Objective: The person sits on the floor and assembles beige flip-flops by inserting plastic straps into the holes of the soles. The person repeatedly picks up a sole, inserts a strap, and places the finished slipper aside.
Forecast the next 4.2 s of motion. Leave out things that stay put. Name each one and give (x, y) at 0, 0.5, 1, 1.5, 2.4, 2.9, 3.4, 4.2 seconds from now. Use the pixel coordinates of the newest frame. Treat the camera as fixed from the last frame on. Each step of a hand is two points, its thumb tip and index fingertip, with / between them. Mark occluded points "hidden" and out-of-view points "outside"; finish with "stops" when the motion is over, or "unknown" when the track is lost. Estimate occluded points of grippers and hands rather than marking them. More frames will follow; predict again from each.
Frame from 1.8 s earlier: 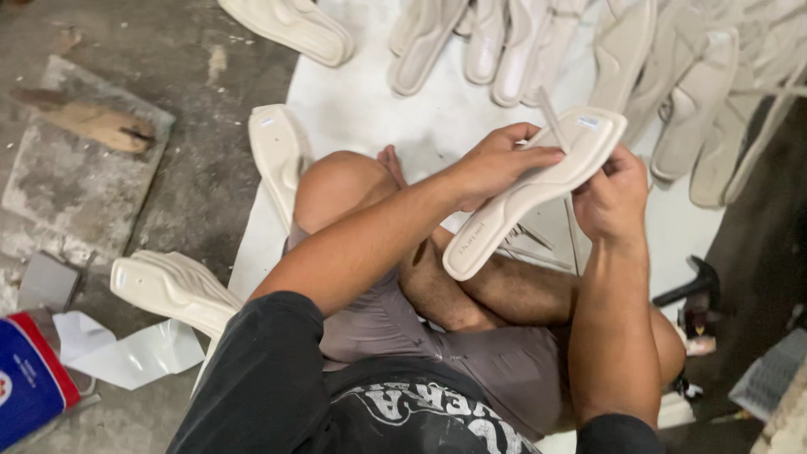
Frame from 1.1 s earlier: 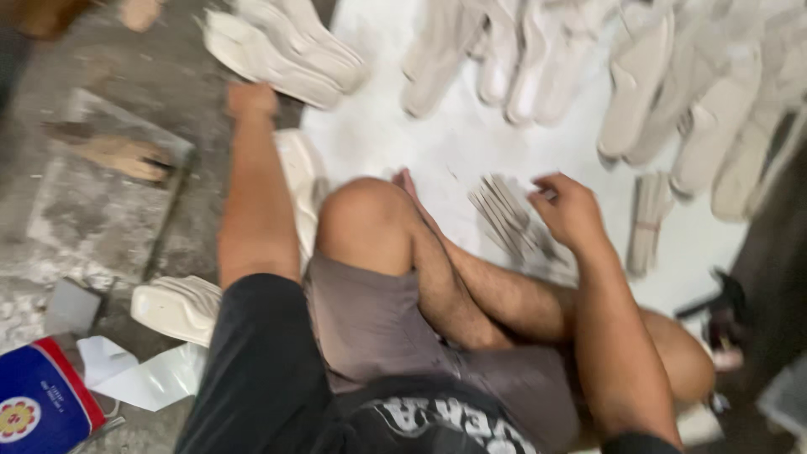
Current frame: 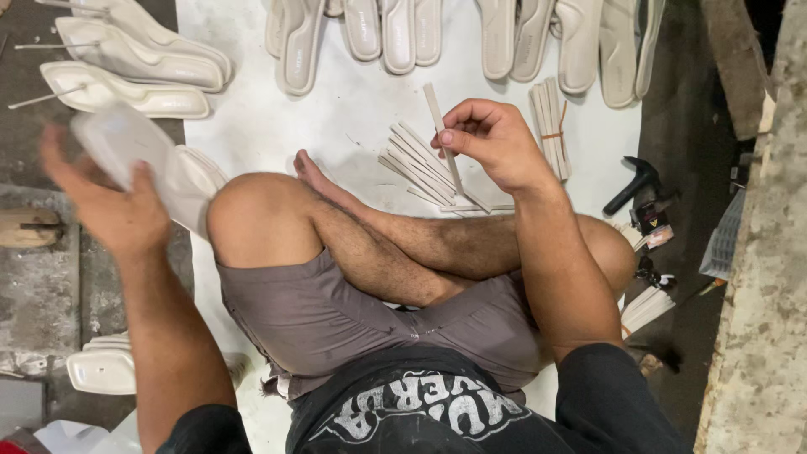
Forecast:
beige flip-flop sole: (141, 161) (433, 119) (433, 115) (437, 123) (444, 141) (440, 150) (442, 146) (453, 140)
thin beige strap: (443, 136) (457, 139) (467, 124) (459, 132) (466, 125) (459, 122) (502, 124) (482, 124)
left hand: (138, 173)/(59, 138) (432, 86)/(434, 76) (414, 83)/(427, 87) (431, 109)/(426, 114) (451, 127)/(444, 124) (445, 122)/(444, 123) (440, 134)/(455, 65) (452, 141)/(443, 62)
right hand: (441, 135)/(442, 130) (461, 165)/(462, 153) (458, 142)/(460, 118) (514, 130)/(495, 106) (469, 126)/(461, 115) (454, 126)/(458, 113) (462, 121)/(470, 114) (466, 116)/(481, 99)

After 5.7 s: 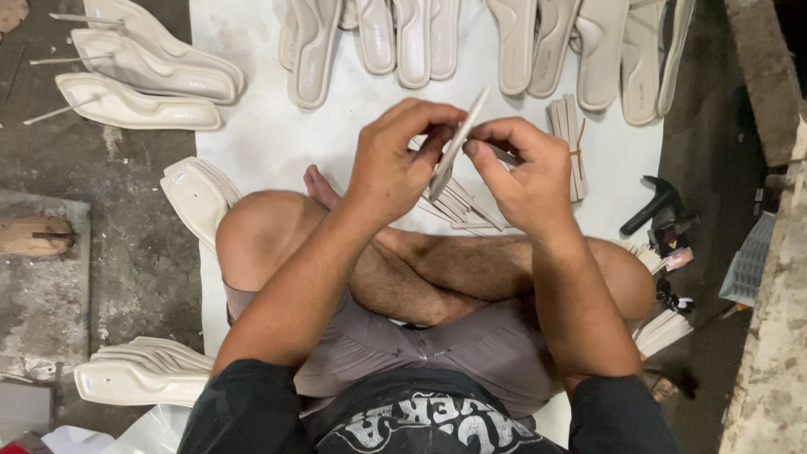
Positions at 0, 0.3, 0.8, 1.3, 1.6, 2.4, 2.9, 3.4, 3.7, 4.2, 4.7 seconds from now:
beige flip-flop sole: (455, 145) (457, 155) (437, 126) (449, 168) (426, 138) (129, 148) (128, 128) stops
thin beige strap: (494, 151) (492, 147) (505, 136) (420, 97) (395, 77) hidden hidden hidden hidden (97, 136) (97, 136)
beige flip-flop sole: (195, 199) (195, 199) (195, 199) (195, 199) (195, 199) (195, 199) (180, 200) (288, 106) (444, 172) (443, 153) (443, 171)
thin beige strap: hidden hidden hidden hidden hidden hidden (419, 149) (470, 78) (535, 97) (491, 113) (500, 166)
left hand: (445, 134)/(462, 116) (439, 130)/(467, 120) (451, 129)/(426, 81) (462, 130)/(468, 120) (391, 109)/(399, 85) (131, 159)/(106, 177) (165, 192)/(131, 183) (233, 73)/(227, 65) (442, 136)/(452, 126) (437, 112)/(452, 97) (437, 99)/(442, 104)
right hand: (473, 144)/(479, 137) (473, 145)/(478, 132) (544, 117)/(508, 117) (492, 131)/(489, 111) (480, 121)/(477, 97) (416, 189)/(426, 172) (420, 155)/(424, 151) (476, 116)/(466, 119) (540, 89)/(517, 81) (507, 122)/(492, 123) (502, 149)/(491, 141)

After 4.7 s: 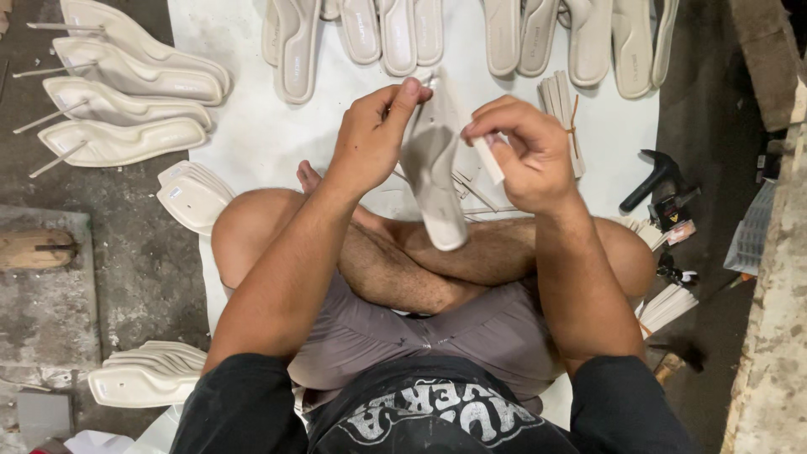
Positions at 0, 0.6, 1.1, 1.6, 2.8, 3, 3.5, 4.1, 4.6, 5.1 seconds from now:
beige flip-flop sole: (431, 161) (433, 148) (450, 146) (454, 151) (452, 161) (446, 149) (439, 155) (461, 116) (440, 121) (459, 133)
thin beige strap: (487, 154) (438, 113) (459, 118) (462, 122) (473, 118) (491, 120) (509, 130) (498, 117) (482, 119) (493, 124)
left hand: (417, 88)/(425, 92) (407, 97)/(422, 88) (448, 124)/(452, 103) (448, 119)/(445, 114) (442, 119)/(448, 103) (432, 127)/(445, 78) (442, 135)/(458, 77) (438, 113)/(451, 84) (425, 106)/(445, 84) (438, 120)/(449, 80)
right hand: (488, 136)/(476, 128) (480, 133)/(474, 136) (463, 123)/(465, 110) (457, 127)/(457, 117) (464, 112)/(467, 107) (469, 112)/(475, 110) (451, 125)/(455, 120) (473, 111)/(496, 102) (464, 116)/(469, 110) (470, 112)/(475, 108)

